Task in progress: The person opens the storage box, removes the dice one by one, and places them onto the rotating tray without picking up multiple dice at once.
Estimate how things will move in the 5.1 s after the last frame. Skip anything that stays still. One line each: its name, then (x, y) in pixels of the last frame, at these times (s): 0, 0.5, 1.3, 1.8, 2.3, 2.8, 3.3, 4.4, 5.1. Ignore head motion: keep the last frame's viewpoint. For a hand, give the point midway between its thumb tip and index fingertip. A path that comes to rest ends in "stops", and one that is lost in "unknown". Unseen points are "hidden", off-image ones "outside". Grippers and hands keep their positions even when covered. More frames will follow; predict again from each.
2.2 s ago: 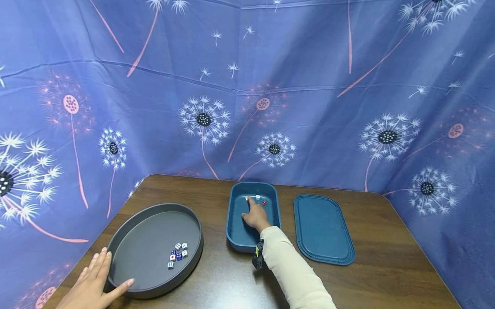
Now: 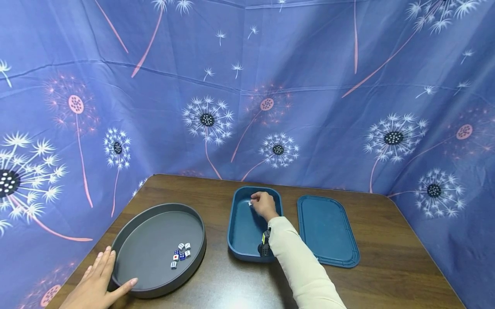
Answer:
white die: (250, 203) (251, 204) (249, 202) (210, 201) (171, 242) (167, 255) hidden (170, 257) (170, 257)
right hand: (256, 200) (255, 204) (253, 204) (214, 202) (174, 245) (170, 259) (170, 257) (230, 194) (263, 202)

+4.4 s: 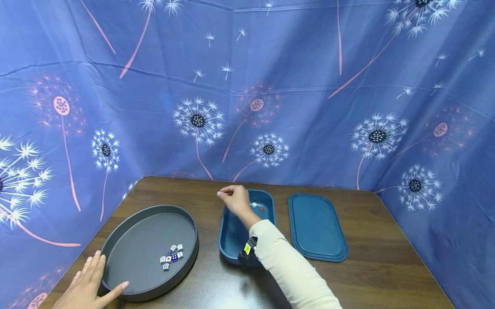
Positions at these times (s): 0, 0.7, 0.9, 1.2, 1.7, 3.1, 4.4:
white die: (254, 204) hidden hidden hidden hidden (159, 247) (157, 268)
right hand: (222, 194) (255, 201) (256, 202) (259, 207) (264, 209) (162, 250) (158, 267)

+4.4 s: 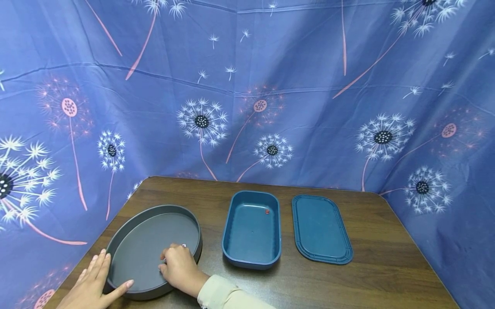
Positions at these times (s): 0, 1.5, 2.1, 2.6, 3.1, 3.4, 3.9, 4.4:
red die: (267, 211) hidden hidden hidden hidden hidden (232, 200) (184, 213)
right hand: (162, 266) (249, 198) (264, 205) (267, 211) (270, 214) (269, 210) (235, 200) (186, 216)

